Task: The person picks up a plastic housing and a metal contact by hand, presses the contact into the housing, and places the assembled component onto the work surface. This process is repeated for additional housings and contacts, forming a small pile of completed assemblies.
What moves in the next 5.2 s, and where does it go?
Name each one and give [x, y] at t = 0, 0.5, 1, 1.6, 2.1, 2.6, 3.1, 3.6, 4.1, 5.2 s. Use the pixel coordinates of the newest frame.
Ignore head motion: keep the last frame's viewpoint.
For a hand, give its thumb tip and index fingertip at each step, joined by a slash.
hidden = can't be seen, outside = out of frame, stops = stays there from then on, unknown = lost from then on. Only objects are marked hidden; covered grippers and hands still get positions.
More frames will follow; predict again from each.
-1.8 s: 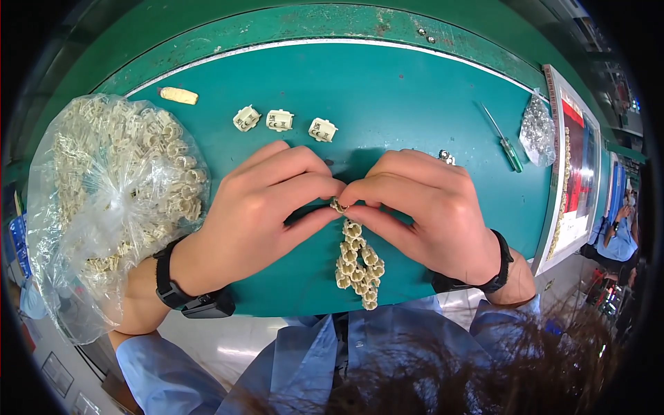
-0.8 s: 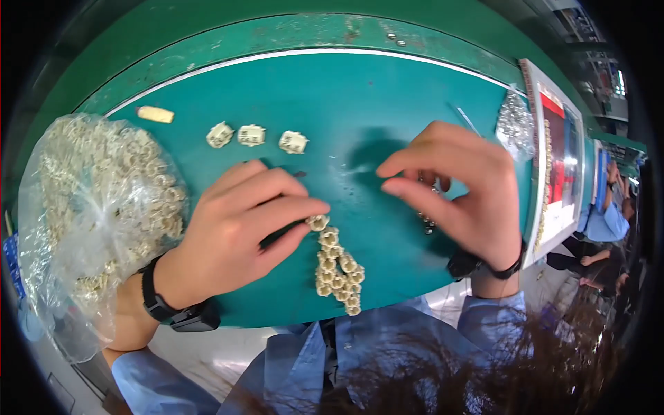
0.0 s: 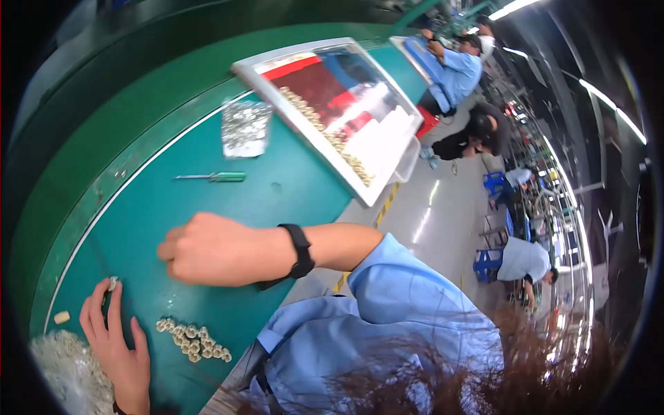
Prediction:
cream plastic housing: [112, 283] [137, 278] [155, 295] [160, 308] [176, 316] [170, 312] [170, 312] [161, 317] [164, 314] [165, 322]
small metal contact: hidden [203, 251] [203, 251] [188, 286] [187, 289] [187, 290] [186, 291] [178, 308] [178, 307] hidden
left hand: [129, 317]/[122, 283] [142, 304]/[131, 275] [158, 303]/[153, 285] [167, 313]/[159, 298] [184, 323]/[178, 310] [178, 321]/[170, 307] [179, 320]/[171, 306] unknown
right hand: [198, 269]/[202, 261] [271, 315]/[252, 307] [275, 309]/[267, 306] [197, 285]/[185, 280] [197, 292]/[181, 289] [194, 291]/[181, 287] [195, 290]/[184, 288] [187, 310]/[175, 304] [189, 309]/[175, 301] [198, 266]/[190, 262]

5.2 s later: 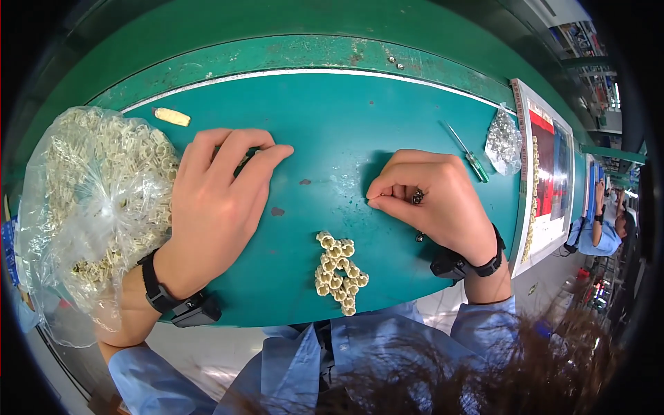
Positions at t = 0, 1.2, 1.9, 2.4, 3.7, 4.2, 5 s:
cream plastic housing: hidden hidden [303, 215] [313, 226] [321, 236] stops
cream plastic housing: [235, 142] [235, 142] [235, 142] [235, 142] [235, 142] [278, 189] [302, 220]
small metal contact: [367, 201] [358, 220] [353, 219] [321, 228] hidden hidden hidden
small metal contact: hidden hidden hidden hidden hidden [382, 203] [373, 216]
left hand: [252, 177]/[277, 149] [299, 225]/[305, 214] [302, 228]/[308, 208] [313, 237]/[303, 222] [248, 182]/[287, 144] [262, 195]/[273, 176] [294, 231]/[305, 212]
right hand: [377, 205]/[375, 196] [368, 223]/[364, 213] [364, 224]/[358, 212] [335, 235]/[328, 220] [384, 212]/[379, 198] [398, 205]/[394, 192] [383, 220]/[378, 206]

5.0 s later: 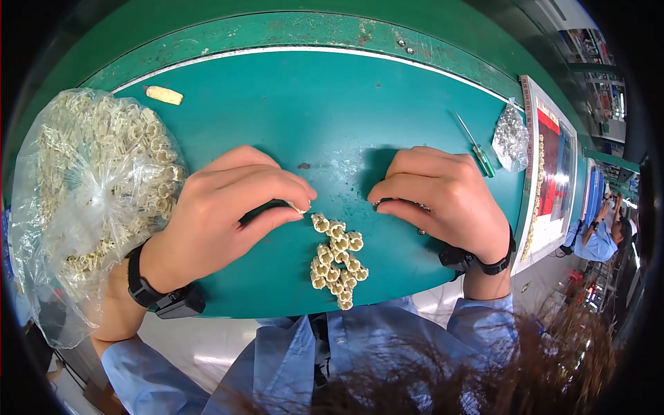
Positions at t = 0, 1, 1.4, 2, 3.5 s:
cream plastic housing: [299, 206] [319, 207] [320, 209] [315, 211] [288, 192]
small metal contact: [375, 205] [321, 209] [320, 210] hidden hidden
left hand: [290, 218]/[302, 198] [311, 215]/[311, 195] [309, 217]/[306, 201] [297, 221]/[303, 203] [278, 195]/[297, 179]
right hand: [384, 210]/[380, 195] [333, 214]/[327, 201] [330, 219]/[325, 203] [349, 211]/[345, 186] [327, 205]/[321, 192]

